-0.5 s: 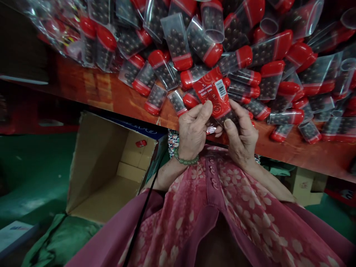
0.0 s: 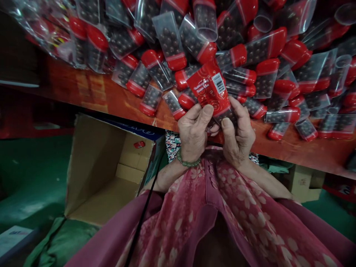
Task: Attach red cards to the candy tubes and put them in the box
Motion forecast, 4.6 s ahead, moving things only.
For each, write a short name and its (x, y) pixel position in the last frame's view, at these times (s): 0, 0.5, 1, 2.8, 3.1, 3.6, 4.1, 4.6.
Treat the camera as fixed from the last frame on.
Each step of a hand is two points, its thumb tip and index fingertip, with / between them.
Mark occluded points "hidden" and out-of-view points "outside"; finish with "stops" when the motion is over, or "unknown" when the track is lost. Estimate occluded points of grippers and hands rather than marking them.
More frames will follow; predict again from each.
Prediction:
clear candy tube with red cap: (223, 114) (232, 111) (230, 115) (239, 125) (248, 125) (275, 105) (284, 101) (269, 114)
red printed card sleeve: (209, 89) (219, 86) (208, 93) (212, 105) (220, 106) (249, 80) (265, 71) (259, 80)
left hand: (213, 100)/(210, 119) (229, 112)/(215, 127) (226, 113)/(228, 120) (243, 123)/(236, 111) (252, 118)/(239, 113) (292, 94)/(271, 97) unknown
right hand: (225, 119)/(224, 95) (229, 119)/(232, 100) (224, 126)/(233, 107) (236, 133)/(231, 125) (245, 130)/(237, 128) (275, 112)/(255, 115) (292, 107)/(269, 110) (284, 117)/(256, 121)

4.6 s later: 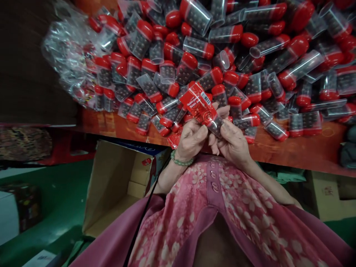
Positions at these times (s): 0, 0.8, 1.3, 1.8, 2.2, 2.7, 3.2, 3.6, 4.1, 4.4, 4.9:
clear candy tube with red cap: (215, 125) (212, 143) (213, 140) (214, 137) (214, 136) (211, 137) (213, 135) (221, 138) (221, 137) (221, 138) (221, 144)
red printed card sleeve: (199, 104) (218, 125) (218, 123) (217, 117) (216, 117) (214, 118) (216, 114) (235, 123) (240, 118) (244, 117) (238, 124)
left hand: (210, 126)/(220, 112) (224, 150)/(212, 132) (221, 140)/(215, 130) (221, 134)/(216, 127) (221, 133)/(215, 127) (218, 131)/(213, 127) (224, 134)/(218, 127) (233, 145)/(225, 134) (224, 145)/(223, 151) (223, 143)/(227, 142) (227, 149)/(224, 157)
right hand: (221, 126)/(214, 131) (219, 140)/(220, 136) (221, 132)/(223, 138) (222, 134)/(222, 126) (223, 132)/(218, 128) (222, 130)/(220, 132) (223, 142)/(221, 144) (231, 138)/(229, 129) (230, 132)/(225, 127) (226, 138)/(221, 135) (229, 140)/(211, 128)

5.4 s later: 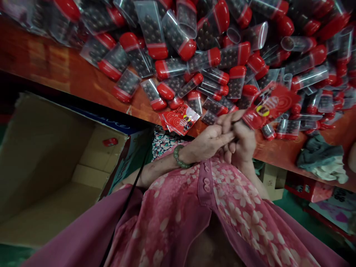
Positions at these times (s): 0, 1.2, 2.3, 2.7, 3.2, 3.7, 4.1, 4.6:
clear candy tube with red cap: (239, 128) (223, 132) (211, 129) (206, 129) (204, 128) (205, 118) (205, 122) (205, 119)
red printed card sleeve: (269, 106) (208, 116) (194, 109) (189, 114) (186, 109) (185, 105) (184, 103) (184, 93)
left hand: (249, 132)/(232, 149) (229, 126)/(228, 125) (217, 124)/(217, 120) (213, 124)/(212, 124) (205, 123)/(212, 115) unknown
right hand: (234, 120)/(226, 123) (212, 136)/(214, 135) (201, 136)/(203, 144) (194, 134)/(194, 135) (190, 133)/(196, 142) (196, 127)/(196, 135) (199, 129)/(197, 127) (199, 127)/(198, 126)

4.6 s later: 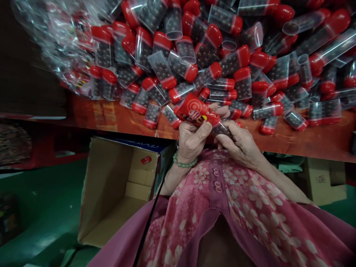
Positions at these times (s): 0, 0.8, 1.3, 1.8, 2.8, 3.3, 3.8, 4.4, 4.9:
red printed card sleeve: (196, 111) (200, 112) (203, 111) (202, 108) (205, 111) (197, 116) (201, 112) (201, 115) (216, 116)
left hand: (213, 122)/(216, 110) (214, 120)/(220, 118) (214, 123)/(220, 121) (206, 122)/(210, 118) (213, 126)/(221, 125) (206, 122)/(210, 119) (196, 122)/(207, 114) (202, 119)/(217, 117) (222, 123)/(227, 121)
right hand: (216, 135)/(214, 134) (213, 135)/(212, 136) (211, 136)/(214, 140) (209, 135)/(208, 131) (209, 139)/(213, 149) (208, 136)/(207, 134) (206, 131)/(208, 136) (204, 132)/(206, 125) (211, 136)/(219, 126)

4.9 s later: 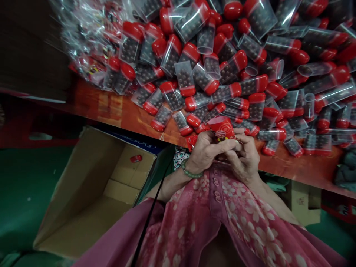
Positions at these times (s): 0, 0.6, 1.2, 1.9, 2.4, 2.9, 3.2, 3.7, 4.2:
clear candy tube with red cap: (229, 140) (233, 139) (230, 138) (168, 158) (124, 171) stops
red printed card sleeve: (222, 129) (228, 134) (225, 135) (167, 156) (124, 171) stops
red printed card sleeve: hidden hidden hidden (208, 142) (208, 142) (210, 136) (212, 131) stops
left hand: (238, 142)/(239, 139) (244, 145)/(231, 158) (249, 159)/(237, 166) unknown
right hand: (220, 150)/(228, 141) (233, 156)/(237, 145) (231, 163)/(238, 153) (280, 156)/(277, 154) (218, 150)/(210, 142) (214, 146)/(207, 140) (214, 141)/(207, 136) (214, 139)/(209, 135) (215, 138)/(210, 136)

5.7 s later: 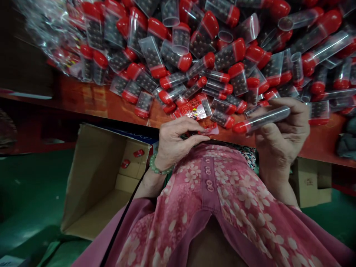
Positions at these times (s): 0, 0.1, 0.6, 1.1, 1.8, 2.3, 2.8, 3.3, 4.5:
clear candy tube with red cap: (263, 120) (249, 123) (227, 133) (220, 133) (215, 139) (222, 134) (209, 127) (203, 126) (196, 126)
red printed card sleeve: (202, 132) (202, 134) (199, 138) (197, 140) (196, 142) (201, 138) (187, 114) (181, 108) (168, 108)
left hand: (213, 138)/(205, 134) (214, 141)/(206, 136) (211, 141)/(205, 139) (213, 143)/(212, 141) (211, 145)/(209, 146) (196, 132)/(207, 125) (197, 119)/(197, 128) (193, 118)/(198, 122) (195, 112)/(202, 114)
right hand: (257, 125)/(271, 102) (247, 128)/(258, 108) (228, 137)/(232, 124) (219, 135)/(222, 118) (212, 142)/(216, 137) (223, 133)/(230, 127) (208, 132)/(209, 126) (201, 129)/(202, 125) (194, 133)/(194, 129)

